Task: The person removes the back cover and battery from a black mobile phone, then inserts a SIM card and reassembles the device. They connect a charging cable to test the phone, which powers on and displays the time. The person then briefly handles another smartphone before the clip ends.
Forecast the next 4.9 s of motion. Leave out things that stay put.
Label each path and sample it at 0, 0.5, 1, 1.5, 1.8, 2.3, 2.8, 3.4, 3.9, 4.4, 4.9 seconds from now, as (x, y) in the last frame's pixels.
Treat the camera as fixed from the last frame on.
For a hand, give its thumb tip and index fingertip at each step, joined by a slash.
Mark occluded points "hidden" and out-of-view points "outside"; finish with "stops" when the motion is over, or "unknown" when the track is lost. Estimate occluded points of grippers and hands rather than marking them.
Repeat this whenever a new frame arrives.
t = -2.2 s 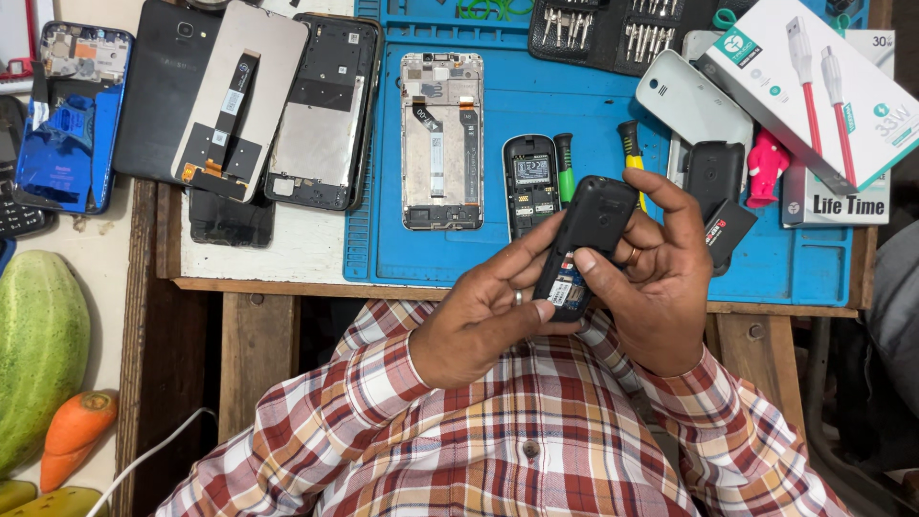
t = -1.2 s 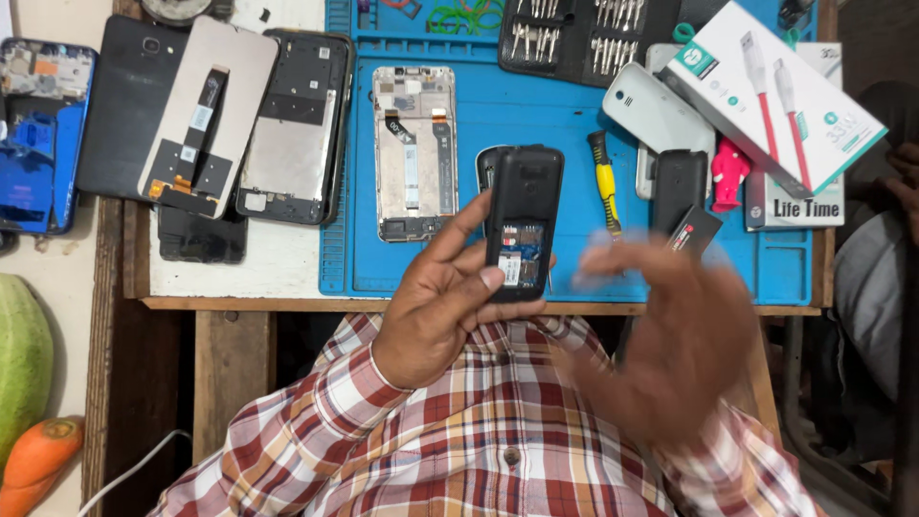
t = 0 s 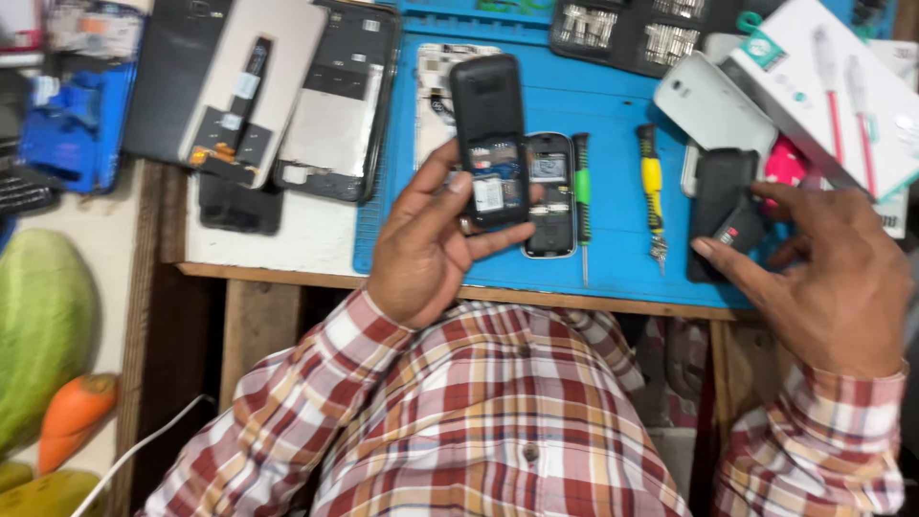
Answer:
black keypad mobile phone: (491, 142) (496, 154) (524, 174) (524, 171) (526, 170) (527, 170) (527, 170) (524, 169) (523, 169) (520, 175) (530, 189)
black phone battery with red logo: (738, 233) (741, 241) hidden hidden hidden hidden hidden hidden hidden (643, 182) (611, 188)
left hand: (461, 179)/(484, 129) (461, 183)/(488, 135) (482, 202)/(511, 152) (487, 202)/(512, 153) (486, 203)/(512, 154) (488, 204)/(513, 154) (487, 204)/(514, 154) (487, 203)/(511, 153) (484, 203)/(510, 154) (489, 205)/(513, 154) (504, 218)/(513, 157)
right hand: (716, 252)/(775, 201) (716, 247)/(747, 191) (619, 240)/(635, 218) (515, 198)/(522, 166) (512, 197)/(517, 171) (511, 197)/(515, 174) (517, 197)/(516, 173) (509, 197)/(513, 172) (509, 197)/(511, 171) (587, 172)/(607, 130) (562, 190)/(583, 121)

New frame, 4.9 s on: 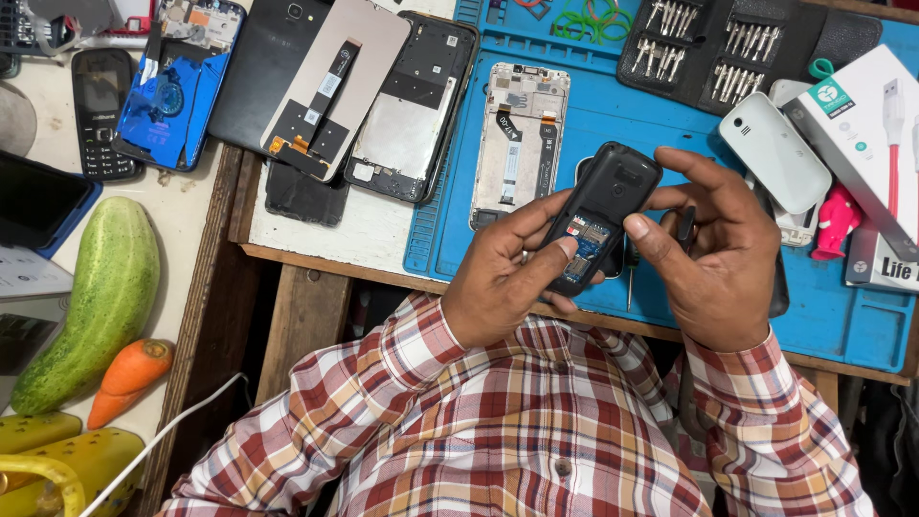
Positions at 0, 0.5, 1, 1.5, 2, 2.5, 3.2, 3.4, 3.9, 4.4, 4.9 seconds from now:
left hand: (571, 244)/(583, 185) (568, 239)/(580, 185) (567, 239)/(583, 184) (552, 221)/(587, 187) (553, 227)/(588, 193) (553, 236)/(587, 201) (547, 221)/(584, 188) stops
right hand: (631, 224)/(662, 159) (627, 227)/(657, 165) (630, 224)/(657, 162) (631, 223)/(661, 162) (633, 230)/(669, 177) (636, 235)/(671, 185) (631, 226)/(659, 166) (631, 228)/(659, 172) (632, 234)/(664, 182) (631, 236)/(665, 183) (633, 234)/(663, 171)

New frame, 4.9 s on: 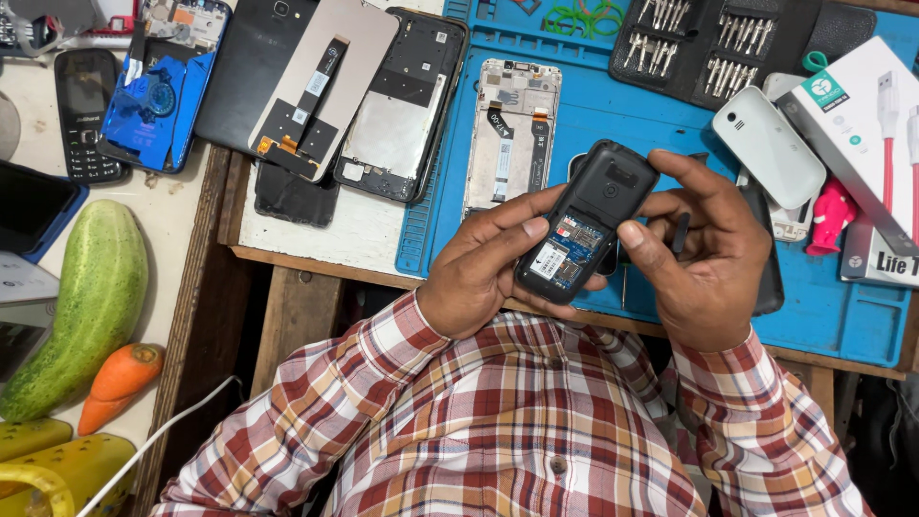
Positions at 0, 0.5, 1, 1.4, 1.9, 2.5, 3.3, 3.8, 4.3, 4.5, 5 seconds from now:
black keypad mobile phone: (586, 221) (585, 223) (587, 222) (583, 212) (587, 212) (590, 214) (580, 201) (585, 208) (588, 209) (586, 213) (582, 222)
black phone battery with red logo: (679, 234) (678, 236) (679, 235) (680, 231) hidden hidden (670, 207) (580, 250) (573, 248) stops
left hand: (535, 220)/(577, 184) (532, 219)/(577, 186) (535, 221)/(578, 187) (539, 216)/(576, 180) (548, 225)/(575, 182) (547, 227)/(575, 187) (538, 213)/(567, 166) (545, 221)/(570, 178) (548, 224)/(576, 182) (548, 224)/(575, 182) (563, 253)/(566, 183)
right hand: (626, 228)/(657, 163) (624, 230)/(657, 167) (626, 231)/(659, 171) (627, 219)/(655, 169) (584, 241)/(605, 209) (582, 238)/(598, 217) (697, 201)/(701, 126) (606, 255)/(618, 238) (605, 244)/(623, 207) (600, 240)/(604, 221) (600, 236)/(644, 193)

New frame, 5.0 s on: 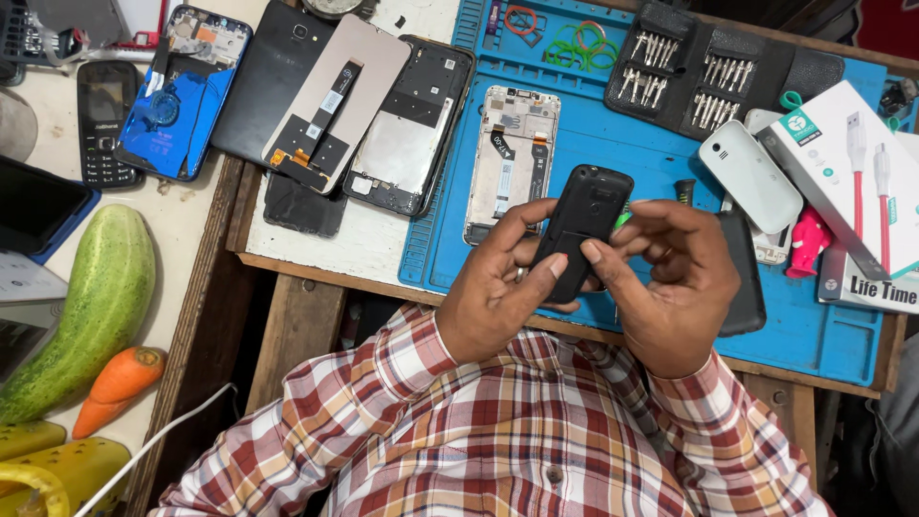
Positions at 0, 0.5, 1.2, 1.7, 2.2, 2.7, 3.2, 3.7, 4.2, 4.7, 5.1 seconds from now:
black keypad mobile phone: (579, 236) (600, 232) (582, 214) (577, 216) (585, 222) (586, 224) (588, 225) (587, 226) (586, 227) (577, 227) (577, 230)
left hand: (561, 264)/(564, 201) (553, 279)/(587, 209) (552, 239)/(563, 217) (549, 237)/(560, 223) (553, 245)/(563, 224) (555, 247)/(567, 227) stops
right hand: (596, 249)/(636, 210) (547, 274)/(593, 246) (607, 253)/(594, 212) (610, 254)/(592, 225) (608, 253)/(594, 237) (607, 256)/(593, 245) unknown

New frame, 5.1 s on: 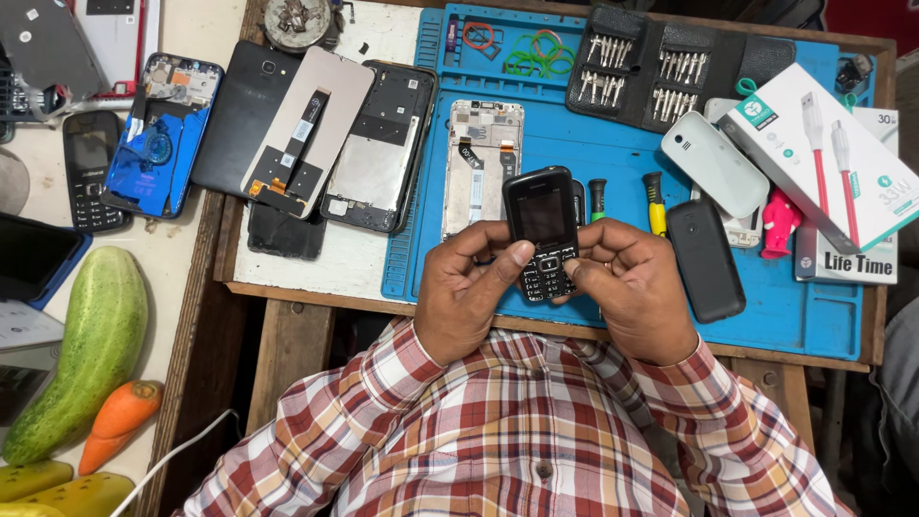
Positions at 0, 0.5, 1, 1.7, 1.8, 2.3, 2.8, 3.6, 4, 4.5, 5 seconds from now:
black keypad mobile phone: (543, 234) (540, 232) (537, 230) (540, 232) (541, 232) (540, 234) (539, 233) (474, 237) (476, 242) (475, 237) (497, 253)
black phone battery with red logo: hidden hidden hidden hidden hidden hidden hidden (488, 259) (486, 265) (484, 263) (506, 282)
left hand: (523, 251)/(536, 236) (521, 248)/(533, 236) (519, 246)/(531, 237) (522, 251)/(532, 238) (522, 251)/(532, 241) (523, 252)/(532, 242) (522, 251)/(532, 241) (442, 211)/(506, 177) (432, 207)/(506, 174) (462, 213)/(495, 171) (482, 225)/(528, 185)
right hand: (572, 261)/(559, 247) (574, 262)/(559, 241) (575, 261)/(559, 239) (575, 259)/(565, 247) (575, 259)/(565, 247) (576, 261)/(563, 247) (576, 260)/(565, 247) (492, 309)/(493, 272) (506, 321)/(506, 283) (662, 285)/(705, 231) (718, 276)/(778, 193)

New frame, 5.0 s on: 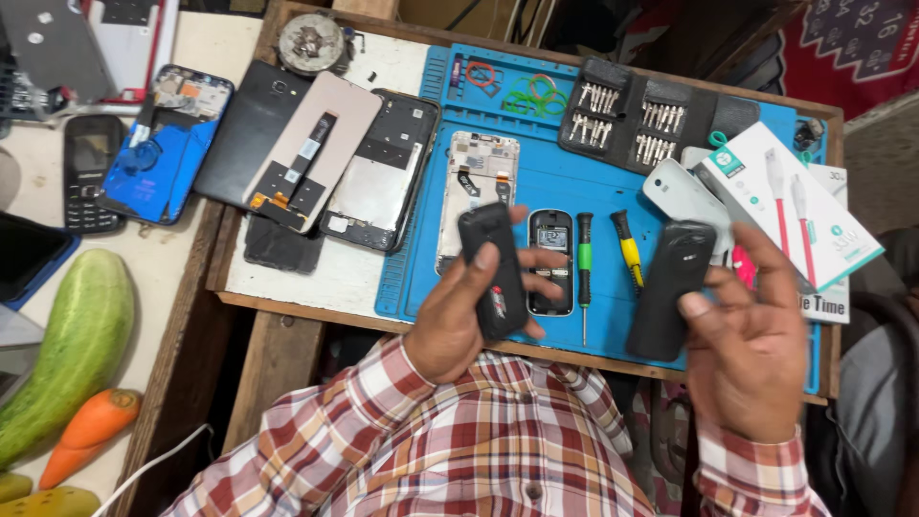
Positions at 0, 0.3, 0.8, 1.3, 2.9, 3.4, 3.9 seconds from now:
black keypad mobile phone: (494, 271) (529, 308) (531, 314) (576, 309) (746, 241) (613, 73) hidden
black phone back cover: (671, 290) (560, 302) (533, 312) (579, 314) (738, 240) (605, 78) hidden
left hand: (483, 242)/(522, 211) (525, 282)/(579, 258) (556, 316)/(574, 270) (575, 346)/(578, 343) unknown
right hand: (694, 298)/(743, 227) (577, 315)/(607, 239) (554, 337)/(570, 259) (620, 302)/(622, 280) (684, 284)/(724, 222) (523, 129)/(549, 10) (666, 146)/(658, 121)

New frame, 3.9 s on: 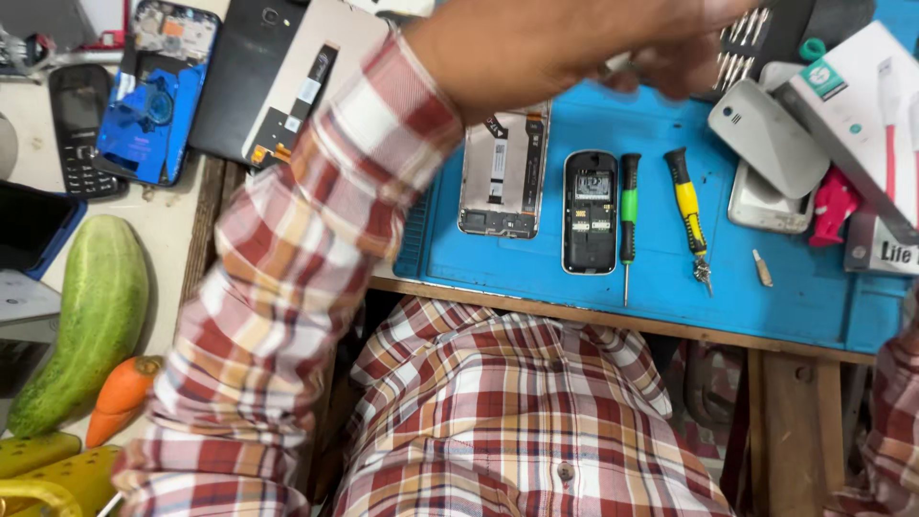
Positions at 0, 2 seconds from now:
right hand: (728, 128)/(719, 93) outside

